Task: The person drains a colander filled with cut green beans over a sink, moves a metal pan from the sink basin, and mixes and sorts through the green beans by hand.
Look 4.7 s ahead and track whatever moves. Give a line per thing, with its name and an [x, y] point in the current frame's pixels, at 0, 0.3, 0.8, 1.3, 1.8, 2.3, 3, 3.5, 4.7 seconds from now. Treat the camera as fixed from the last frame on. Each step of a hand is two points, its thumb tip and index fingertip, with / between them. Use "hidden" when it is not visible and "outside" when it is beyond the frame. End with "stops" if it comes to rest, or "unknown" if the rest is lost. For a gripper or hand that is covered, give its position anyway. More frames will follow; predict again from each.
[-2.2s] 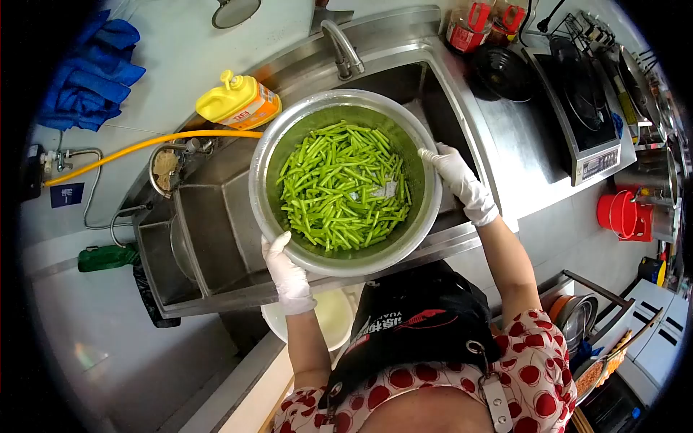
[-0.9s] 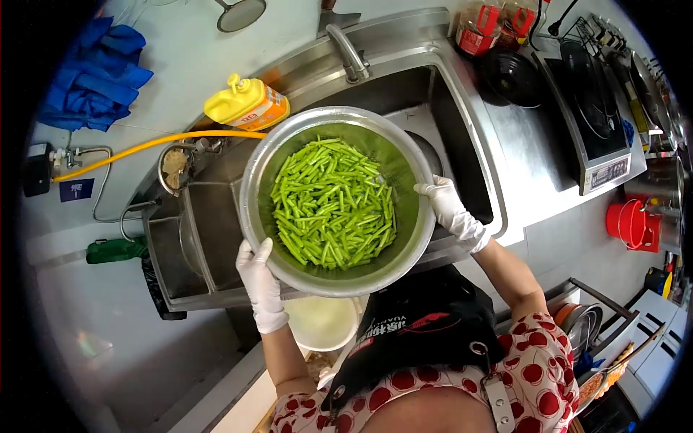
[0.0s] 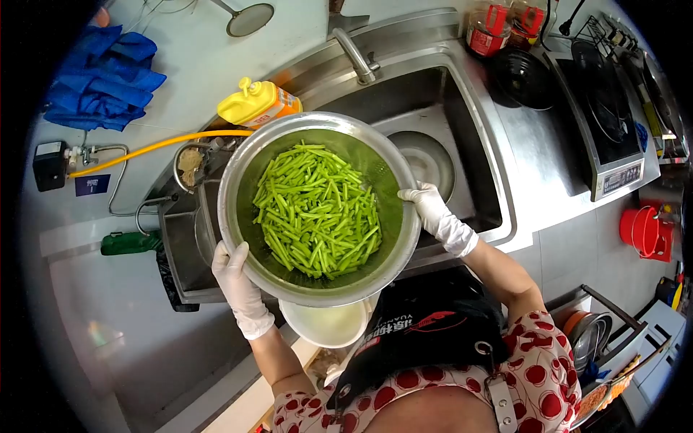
steel colander: [319, 209] [318, 208] [317, 209] [317, 209] [315, 209] [316, 209] [321, 206] [309, 216] [278, 230]
pile of cut green beans: [316, 211] [315, 211] [315, 212] [315, 211] [313, 211] [314, 211] [323, 207] [316, 216] [285, 229]
left hand: [243, 244]/[243, 245] [242, 243]/[244, 241] [244, 239]/[246, 239] [244, 234]/[245, 237] [244, 232]/[244, 235] [245, 229]/[245, 233] [245, 235]/[246, 233] [271, 278]/[269, 272] [263, 298]/[265, 294]
right hand: [400, 192]/[397, 189] [398, 193]/[395, 190] [396, 195]/[394, 191] [393, 195]/[391, 191] [393, 196]/[392, 193] [392, 197]/[391, 194] [391, 198]/[389, 193] [423, 169]/[422, 176] [434, 204]/[440, 199]

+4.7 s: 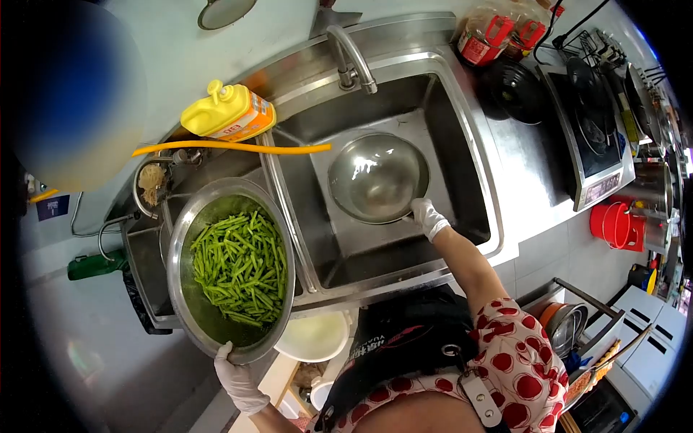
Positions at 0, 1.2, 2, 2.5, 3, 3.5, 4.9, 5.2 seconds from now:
steel colander: [231, 270] [236, 271] [233, 281] [233, 291] [236, 293] [230, 284] [231, 291] [228, 291]
shallow round metal pan: [378, 178] [383, 156] [399, 190] [411, 205] [425, 203] [415, 211] [406, 205] [395, 204]
pile of cut green beans: [238, 267] [243, 271] [242, 284] [241, 298] [246, 300] [240, 290] [243, 301] [239, 302]
left hand: [225, 344]/[227, 338] [229, 340]/[226, 335] [238, 351]/[231, 344] [233, 361]/[226, 351] [217, 357]/[213, 359] [209, 347]/[203, 345] [197, 343]/[189, 344] [192, 342]/[185, 343]
right hand: [401, 217]/[407, 212] [413, 158]/[420, 152] [473, 191]/[461, 163] [509, 213]/[503, 184] [517, 226]/[522, 197] [509, 233]/[513, 205] [494, 229]/[497, 195] [484, 227]/[487, 191]

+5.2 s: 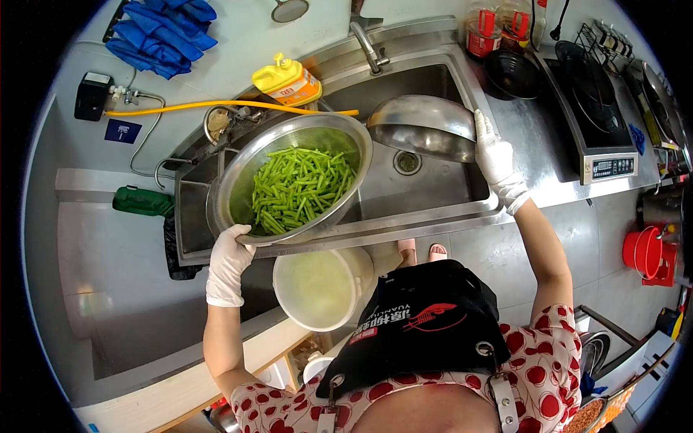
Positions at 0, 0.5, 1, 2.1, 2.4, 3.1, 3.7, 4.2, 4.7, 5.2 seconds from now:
steel colander: [293, 179] [293, 182] [293, 183] [292, 179] [290, 179] [300, 179] [309, 166] [323, 156] [341, 147] [353, 141]
shallow round metal pan: [422, 129] [419, 130] [418, 130] [445, 138] [471, 138] [524, 148] stops
pile of cut green beans: [300, 189] [299, 192] [297, 190] [299, 190] [299, 190] [305, 188] [308, 171] [315, 158] [331, 147] [344, 135]
left hand: [246, 224]/[238, 225] [245, 228]/[237, 228] [243, 223]/[244, 218] [243, 226]/[246, 224] [243, 222]/[243, 220] [247, 212]/[249, 207] [255, 196]/[256, 187] [270, 186]/[273, 168] [288, 172]/[292, 153] [302, 164]/[306, 145]
right hand: [486, 140]/[481, 111] [480, 139]/[476, 111] [480, 137]/[478, 114] [503, 156]/[500, 156] [523, 170]/[519, 172] [559, 181]/[555, 190] [324, 147]/[335, 124] [309, 145]/[330, 124] [329, 135]/[351, 118] unknown

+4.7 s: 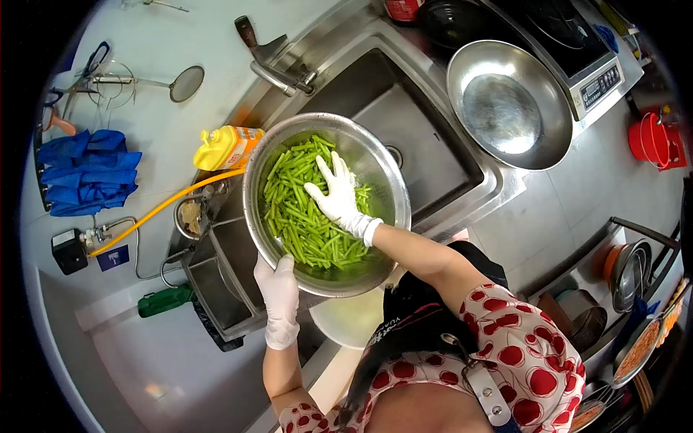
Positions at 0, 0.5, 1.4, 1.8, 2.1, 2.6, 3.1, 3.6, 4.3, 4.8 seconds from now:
steel colander: [327, 205] [337, 196] [324, 217] [323, 219] [326, 221] [332, 224] [337, 218] [337, 220] [323, 227] [317, 230]
pile of cut green beans: [316, 204] [324, 194] [317, 218] [322, 217] [323, 219] [324, 223] [324, 217] [327, 221] [312, 230] [305, 233]
left hand: [288, 258]/[282, 235] [298, 249]/[291, 224] [285, 265]/[271, 245] [283, 275]/[265, 254] [290, 278]/[270, 254] [303, 274]/[284, 250] [310, 265]/[285, 240] [313, 267]/[287, 241] [303, 273]/[275, 251] [301, 274]/[274, 252]

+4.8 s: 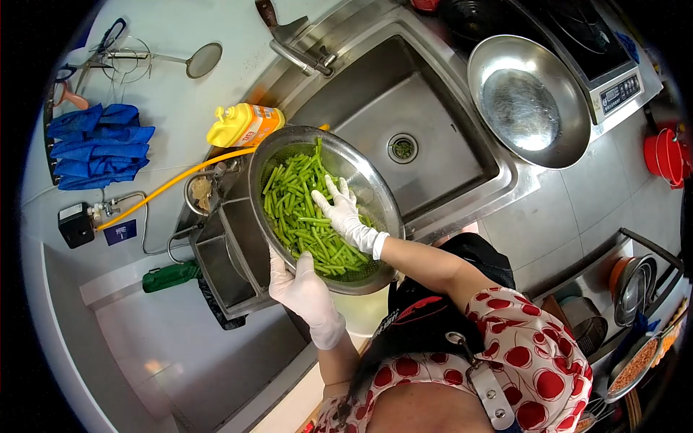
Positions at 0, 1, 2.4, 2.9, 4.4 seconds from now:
steel colander: [326, 210] [330, 209] [334, 212] [334, 212] [340, 207]
pile of cut green beans: [313, 212] [329, 209] [335, 209] [334, 209] [340, 207]

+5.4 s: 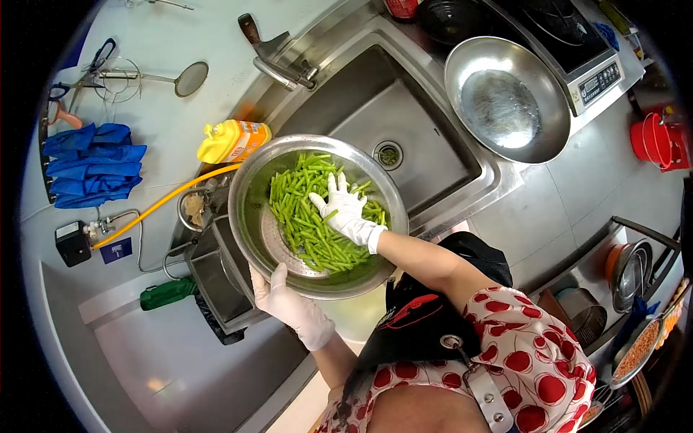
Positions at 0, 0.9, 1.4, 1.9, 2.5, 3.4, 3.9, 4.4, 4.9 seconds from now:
steel colander: [317, 216] [318, 221] [320, 220] [326, 215] [326, 210] [321, 202] [319, 209] [321, 211] [325, 207]
left hand: [284, 265]/[258, 246] [288, 269]/[262, 245] [293, 263]/[264, 244] [297, 256]/[268, 234] [292, 239]/[266, 214] [290, 231]/[265, 208] [268, 256]/[249, 233] [277, 255]/[252, 228] [287, 250]/[259, 222]

